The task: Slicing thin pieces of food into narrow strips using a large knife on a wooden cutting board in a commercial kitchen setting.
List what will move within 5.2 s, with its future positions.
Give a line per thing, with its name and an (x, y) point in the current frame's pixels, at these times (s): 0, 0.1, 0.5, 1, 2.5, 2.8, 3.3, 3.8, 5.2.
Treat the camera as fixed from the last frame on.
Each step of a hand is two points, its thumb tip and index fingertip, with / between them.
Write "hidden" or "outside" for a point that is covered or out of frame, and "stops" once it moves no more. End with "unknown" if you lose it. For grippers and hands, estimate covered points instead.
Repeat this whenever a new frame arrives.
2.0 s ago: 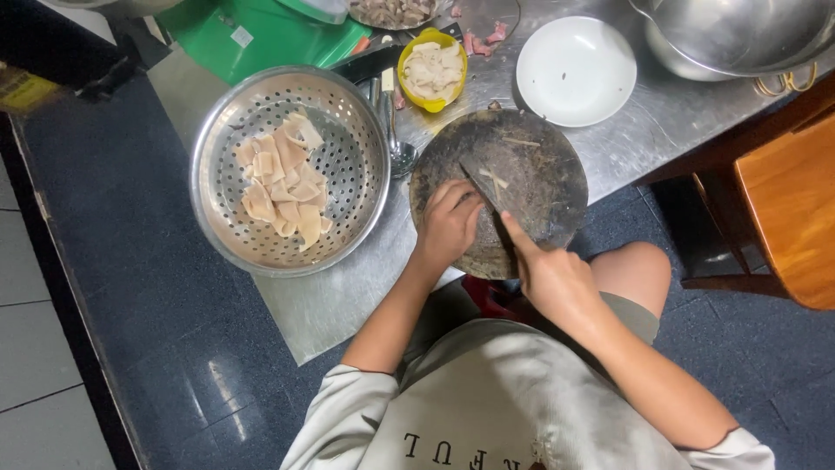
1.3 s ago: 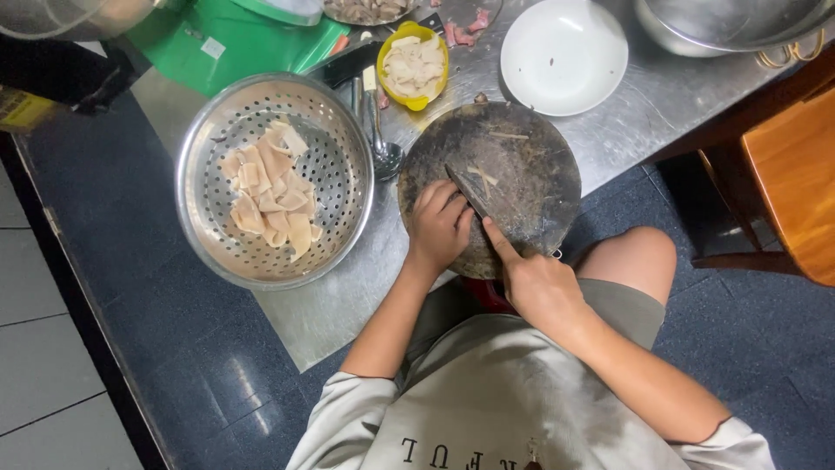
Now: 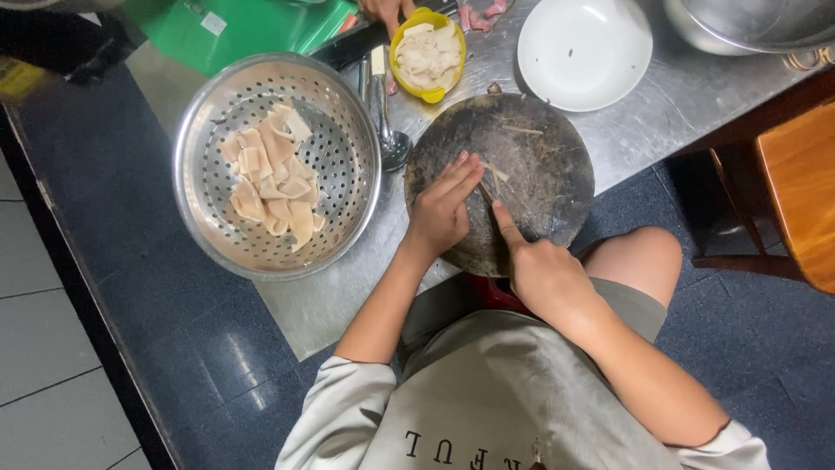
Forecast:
large kitchen knife: (491, 197) (488, 197) (492, 204) (489, 201) (594, 195) (595, 180) (595, 205) (575, 223) (639, 194)
bunch of thin pale food strips: (494, 174) (494, 174) (494, 174) (494, 174) (504, 181) (512, 182) (510, 166) (517, 175) (610, 69)
left hand: (456, 191)/(485, 169) (458, 189)/(485, 168) (459, 191)/(487, 172) (460, 189)/(488, 172) (488, 189)/(506, 160) (488, 188)/(513, 172) (491, 172)/(515, 156) (490, 191)/(509, 166) (620, 96)/(624, 82)
right hand: (524, 268)/(500, 207) (522, 267)/(499, 206) (521, 269)/(503, 207) (519, 265)/(500, 206) (610, 222)/(597, 177) (616, 201)/(602, 166) (621, 236)/(606, 195) (599, 248)/(586, 208) (653, 226)/(657, 172)

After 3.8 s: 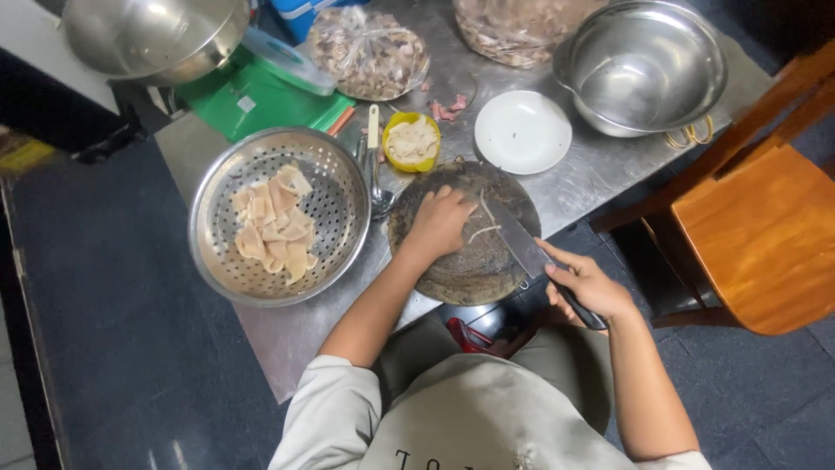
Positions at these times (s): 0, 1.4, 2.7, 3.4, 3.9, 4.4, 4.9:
large kitchen knife: (528, 252) (566, 216) (615, 264) (588, 274) (547, 275) (512, 247) (491, 247)
bunch of thin pale food strips: (480, 217) (537, 136) (608, 86) (608, 86) (608, 86) hidden hidden
flat pale food slice: hidden hidden hidden (360, 220) (476, 245) stops
left hand: (460, 229)/(473, 210) (546, 151)/(548, 144) (286, 239)/(282, 229) (352, 193)/(357, 197) (470, 233)/(468, 235) (497, 247)/(477, 238) (485, 261)/(477, 239)
right hand: (549, 271)/(537, 241) (580, 239)/(577, 200) (621, 306)/(637, 258) (598, 318)/(607, 273) (564, 315)/(560, 274) (537, 294)/(524, 259) (516, 292)/(501, 266)

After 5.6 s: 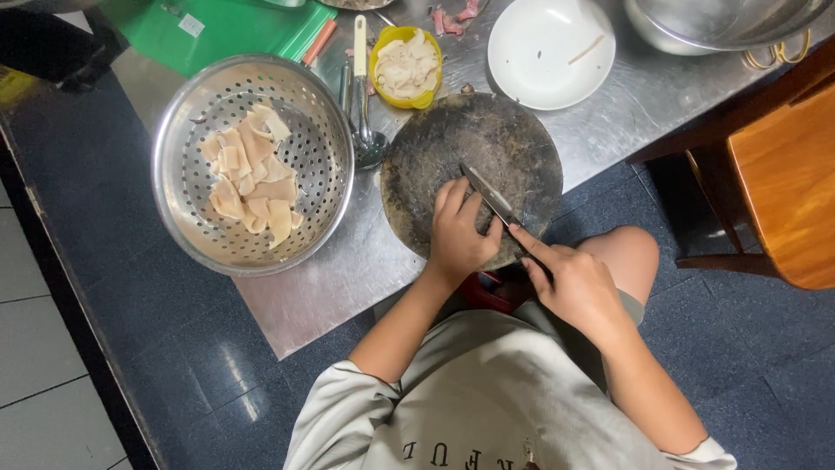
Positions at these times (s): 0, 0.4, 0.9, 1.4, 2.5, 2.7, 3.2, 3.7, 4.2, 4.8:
large kitchen knife: (500, 210) (500, 209) (502, 210) (502, 208) (503, 203) (506, 198) (508, 198) (492, 188) (516, 200) (516, 222)
flat pale food slice: (484, 200) (484, 199) (482, 197) (483, 198) (492, 197) (494, 194) (481, 194) (467, 172) (449, 218) (435, 202)
thin pale food strip: hidden hidden hidden hidden hidden hidden hidden hidden (482, 218) (506, 147)
left hand: (494, 216)/(481, 196) (493, 215)/(480, 195) (468, 200)/(477, 194) (469, 195)/(473, 191) (465, 209)/(491, 175) (466, 207)/(493, 173) (479, 208)/(489, 190) (469, 198)/(476, 184) (457, 225)/(466, 207) (448, 224)/(435, 242)
right hand: (528, 264)/(511, 231) (532, 261)/(513, 231) (533, 259)/(512, 230) (538, 256)/(515, 228) (556, 255)/(521, 212) (558, 253)/(525, 208) (547, 242)/(523, 200) (531, 233)/(505, 191) (537, 230)/(519, 189) (546, 267)/(531, 225)

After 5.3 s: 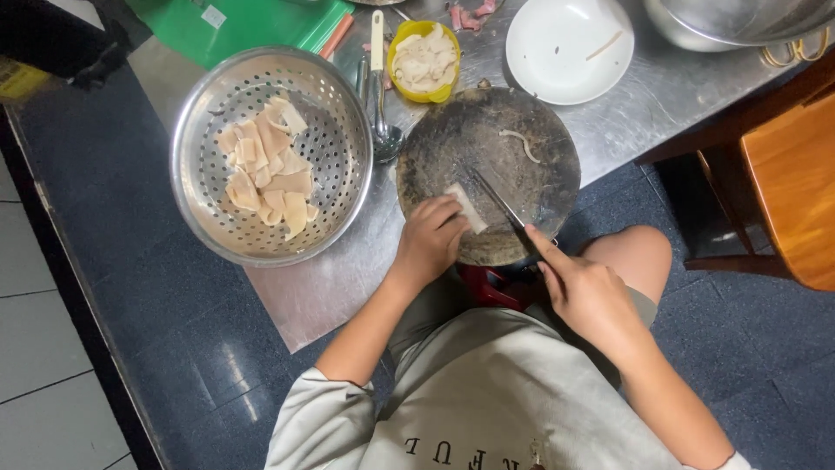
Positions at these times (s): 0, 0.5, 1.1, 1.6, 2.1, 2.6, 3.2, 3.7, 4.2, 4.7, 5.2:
large kitchen knife: (511, 217) (476, 228) (477, 222) (477, 219) (477, 218) (480, 219) (478, 217) (478, 215) (481, 215) (480, 212) (480, 208)
left hand: (469, 225)/(466, 221) (466, 218)/(463, 224) (465, 218)/(460, 213) (466, 212)/(461, 208) (464, 214)/(454, 200) (466, 216)/(454, 202) (467, 213)/(453, 201) (472, 217)/(465, 196) (450, 208)/(476, 194) (444, 210)/(473, 192) (475, 217)/(466, 213)
right hand: (547, 270)/(528, 232) (512, 286)/(491, 247) (512, 285)/(491, 240) (513, 280)/(490, 233) (517, 284)/(490, 233) (521, 280)/(496, 235) (523, 280)/(495, 234) (521, 280)/(492, 228) (519, 277)/(493, 222) (522, 269)/(493, 220) (517, 268)/(493, 214)

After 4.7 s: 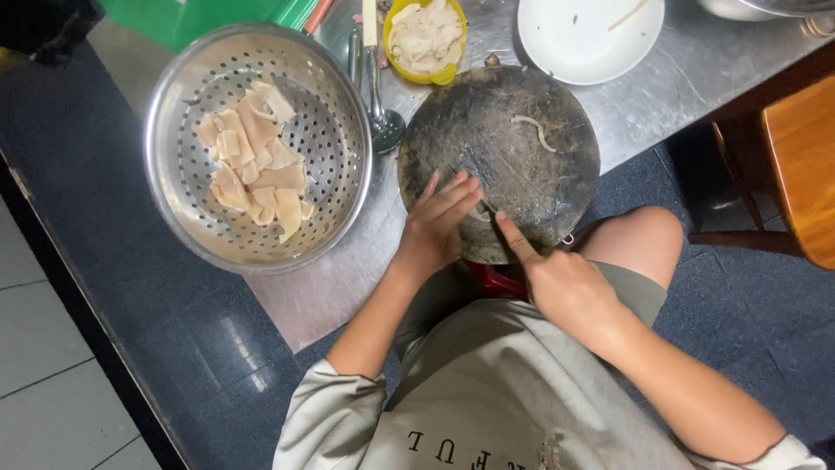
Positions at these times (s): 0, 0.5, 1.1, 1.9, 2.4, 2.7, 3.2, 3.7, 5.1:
left hand: (451, 209)/(483, 190) (484, 214)/(473, 209) (488, 216)/(473, 203) (477, 217)/(470, 210) (480, 213)/(470, 205) (481, 213)/(474, 188) (457, 206)/(479, 184) (458, 205)/(478, 185) (475, 207)/(470, 209)
right hand: (537, 273)/(505, 218) (532, 272)/(505, 213) (536, 253)/(508, 210) (524, 290)/(500, 239) (524, 284)/(498, 230) (527, 282)/(501, 224) (530, 282)/(504, 218) (530, 280)/(501, 217) (522, 280)/(495, 229)

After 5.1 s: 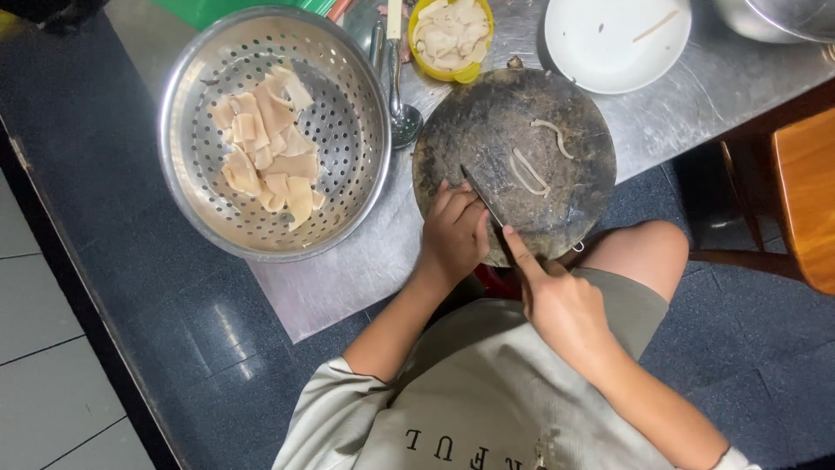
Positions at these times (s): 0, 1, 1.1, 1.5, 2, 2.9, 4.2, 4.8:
flat pale food slice: (483, 206) (491, 204) hidden hidden hidden (475, 188) (486, 204) (486, 205)
left hand: (488, 208)/(482, 209) (474, 214)/(490, 194) (475, 217)/(501, 195) (471, 213)/(500, 191) (466, 217)/(500, 194) (489, 212)/(484, 209) stops
right hand: (530, 283)/(507, 231) (530, 288)/(509, 230) (531, 291)/(508, 231) (538, 287)/(513, 223) (538, 285)/(510, 225) (533, 280)/(509, 217) (532, 296)/(508, 235) (529, 301)/(503, 238)

